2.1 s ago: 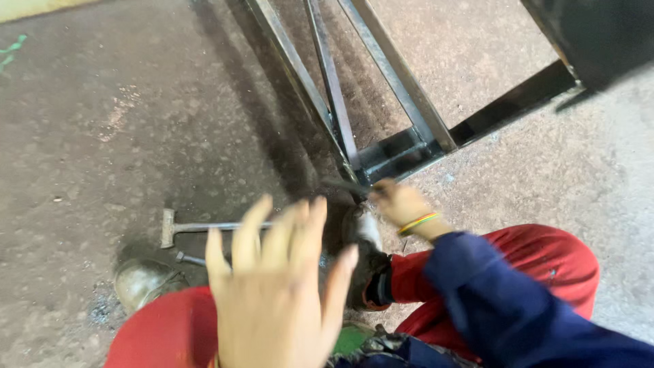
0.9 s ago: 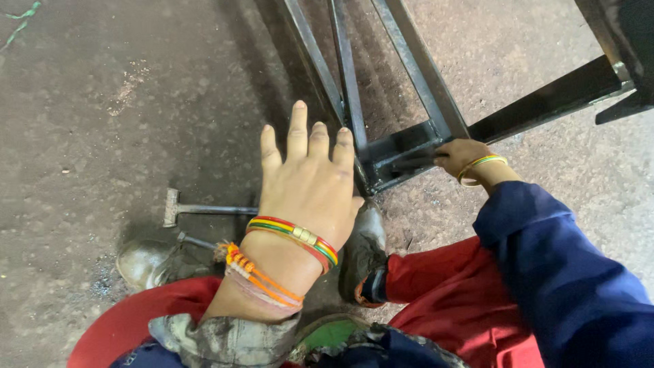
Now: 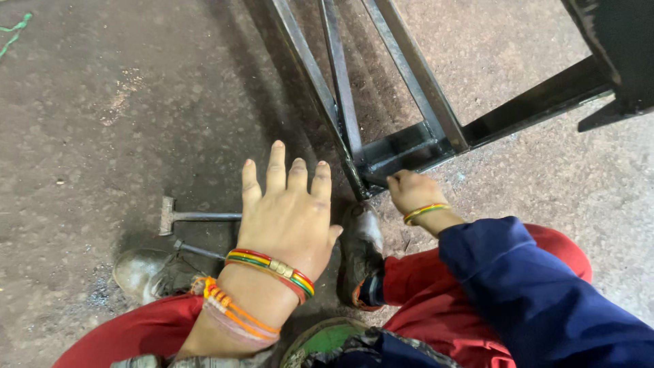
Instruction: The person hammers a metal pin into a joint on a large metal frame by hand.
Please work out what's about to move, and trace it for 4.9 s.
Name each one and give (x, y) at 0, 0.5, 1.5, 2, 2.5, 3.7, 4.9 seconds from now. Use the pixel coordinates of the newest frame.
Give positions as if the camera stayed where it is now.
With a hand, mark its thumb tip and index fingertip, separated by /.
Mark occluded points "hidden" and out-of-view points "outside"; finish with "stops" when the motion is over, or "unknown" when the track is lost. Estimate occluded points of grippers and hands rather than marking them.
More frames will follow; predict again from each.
dark steel pin (chisel): (383, 181) (377, 179) (377, 164) (383, 166) (381, 170) (385, 164) (370, 174)
left hand: (336, 230)/(323, 159) (336, 232)/(323, 164) (347, 240)/(335, 173) (352, 243)/(346, 197) (358, 233)/(354, 202) (371, 246)/(364, 221) (372, 249)/(366, 224)
right hand: (390, 180)/(397, 184) (384, 179)/(389, 177) (381, 173)/(386, 168) (388, 175)/(392, 173) (387, 178)/(389, 172) (388, 173)/(390, 167) (375, 176)/(374, 170)

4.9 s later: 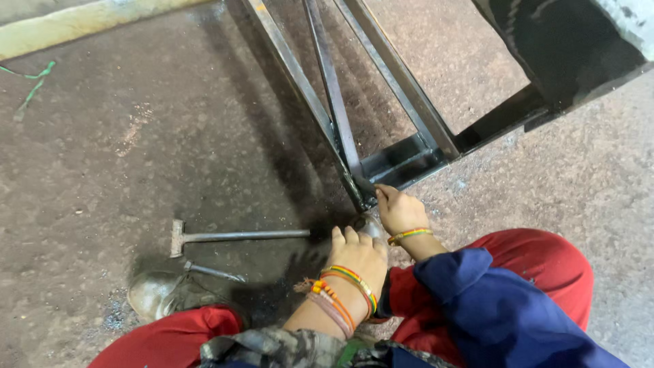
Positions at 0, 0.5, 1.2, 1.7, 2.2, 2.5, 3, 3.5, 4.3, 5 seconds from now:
dark steel pin (chisel): (372, 190) (366, 173) (360, 149) (408, 167) (384, 177) (382, 178) (379, 180) (382, 172) (379, 176) (379, 179)
left hand: (374, 263)/(369, 239) (372, 261)/(367, 236) (375, 264)/(371, 240) (375, 261)/(369, 238) (370, 264)/(364, 240) (370, 266)/(365, 242) (372, 267)/(366, 242) (372, 267)/(367, 244) (361, 277)/(358, 244) (367, 276)/(363, 250)
right hand: (377, 192)/(377, 186) (368, 175)/(369, 167) (363, 152)/(364, 149) (414, 166)/(415, 163) (391, 186)/(393, 177) (391, 183)/(393, 173) (385, 187)/(387, 177) (383, 180)/(387, 169) (384, 186)/(387, 178) (378, 190)/(383, 183)

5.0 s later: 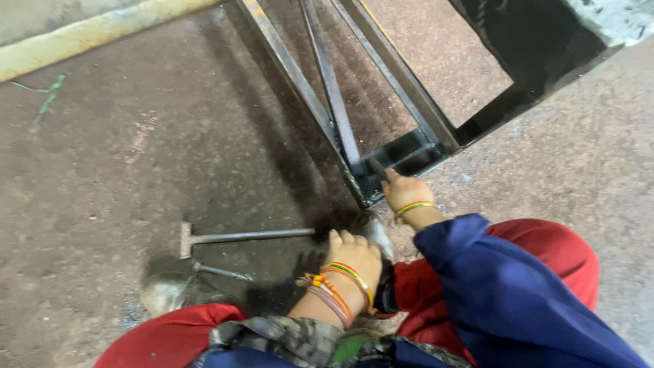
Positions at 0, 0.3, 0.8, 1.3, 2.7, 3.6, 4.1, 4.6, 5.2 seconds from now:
dark steel pin (chisel): (382, 173) (385, 172) (337, 196) (302, 274) (389, 227) (413, 152) (410, 150) (409, 150) (409, 155)
steel hammer with rebar head: (248, 235) (248, 235) (248, 235) (225, 241) (508, 210) (493, 172) (493, 173) (472, 190) (484, 180)
left hand: (369, 270)/(366, 244) (369, 263)/(365, 238) (327, 213)/(320, 196) (305, 280)/(297, 269) (386, 235)/(396, 218) (436, 154)/(434, 144) (427, 151)/(431, 142) (424, 150)/(425, 138) (424, 160)/(426, 148)
right hand: (381, 184)/(386, 176) (386, 179)/(389, 172) (329, 199)/(332, 186) (274, 241)/(270, 224) (480, 182)/(473, 188) (491, 200)/(490, 195) (486, 205)/(501, 196) (463, 215)/(472, 211) (476, 209)/(481, 204)

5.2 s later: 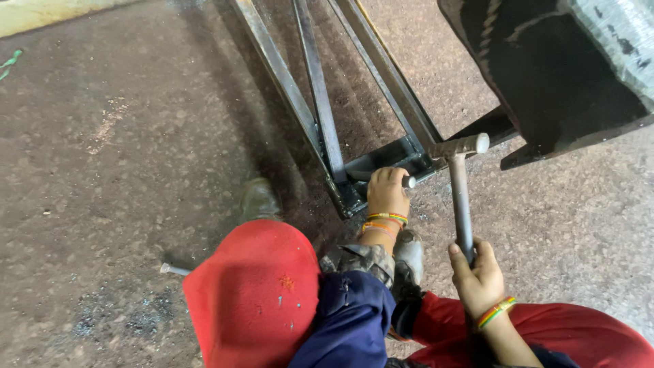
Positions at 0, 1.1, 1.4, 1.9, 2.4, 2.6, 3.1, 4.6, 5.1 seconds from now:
dark steel pin (chisel): (387, 181) (382, 191) (384, 190) (356, 173) (317, 164) (352, 149) (380, 164) (367, 163) (371, 168)
steel hammer with rebar head: (464, 225) (461, 257) (464, 261) (462, 253) (441, 243) (434, 238) (449, 223) (448, 215) (453, 213)
left hand: (403, 186)/(406, 175) (398, 198)/(399, 184) (403, 197)/(399, 179) (376, 158)/(367, 164) (331, 156)/(322, 156) (369, 148)/(355, 140) (391, 172)/(384, 160) (379, 171)/(374, 158) (378, 175)/(374, 164)
right hand: (453, 250)/(459, 243) (451, 284)/(460, 273) (452, 285)/(462, 275) (448, 278)/(454, 272) (430, 264)/(433, 261) (425, 263)/(428, 258) (439, 250)/(443, 241) (439, 242)/(442, 238) (444, 242)/(444, 240)

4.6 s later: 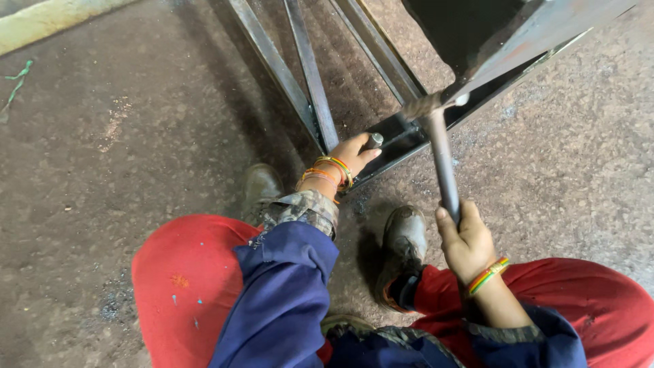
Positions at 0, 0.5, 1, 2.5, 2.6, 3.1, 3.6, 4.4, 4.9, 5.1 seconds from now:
dark steel pin (chisel): (368, 144) (371, 149) (370, 154) (369, 146) (366, 147) (331, 146) (327, 144) (317, 147) (338, 149) (337, 149)
steel hammer with rebar head: (448, 186) (451, 183) (437, 189) (432, 179) (429, 180) (415, 180) (430, 171) (401, 175) (400, 137) (396, 159)
left hand: (379, 151)/(375, 139) (378, 154)/(374, 145) (377, 157)/(373, 153) (378, 149)/(372, 146) (377, 150)/(371, 145) (347, 151)/(335, 148) (350, 140)/(337, 145) (339, 147)/(324, 154) (356, 147)/(337, 145) (354, 149)/(337, 149)
right hand: (440, 213)/(445, 210) (443, 212)/(445, 210) (431, 218)/(441, 222) (430, 213)/(436, 207) (428, 214)/(435, 210) (421, 218)/(428, 215) (450, 215)/(441, 203) (406, 202)/(414, 198) (410, 176)/(422, 173) (403, 181)/(414, 179)

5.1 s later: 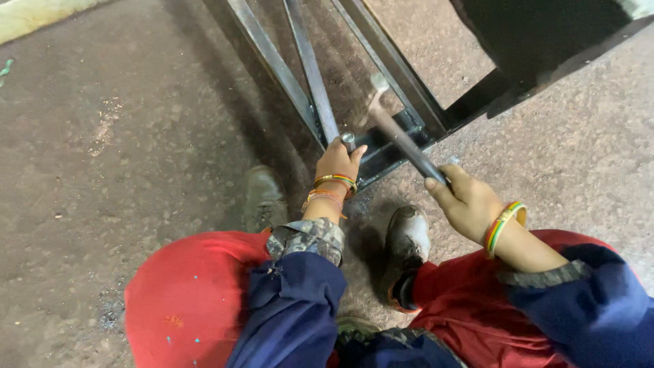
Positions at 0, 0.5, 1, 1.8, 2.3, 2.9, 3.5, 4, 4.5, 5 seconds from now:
dark steel pin (chisel): (346, 146) (348, 146) (352, 144) (347, 140) (348, 145) (357, 141) (357, 147) (347, 140) (352, 144) (365, 142)
steel hammer with rebar head: (419, 158) (425, 155) (420, 147) (422, 151) (410, 161) (423, 149) (415, 162) (427, 141) (415, 168) (433, 144)
right hand: (428, 181)/(436, 179) (431, 183)/(431, 188) (424, 186)/(431, 181) (429, 184)/(430, 183) (422, 188)/(432, 185) (431, 183)/(441, 178) (422, 192)/(435, 183) (430, 178)/(444, 172) (423, 191)/(436, 184) (437, 182)/(450, 173)

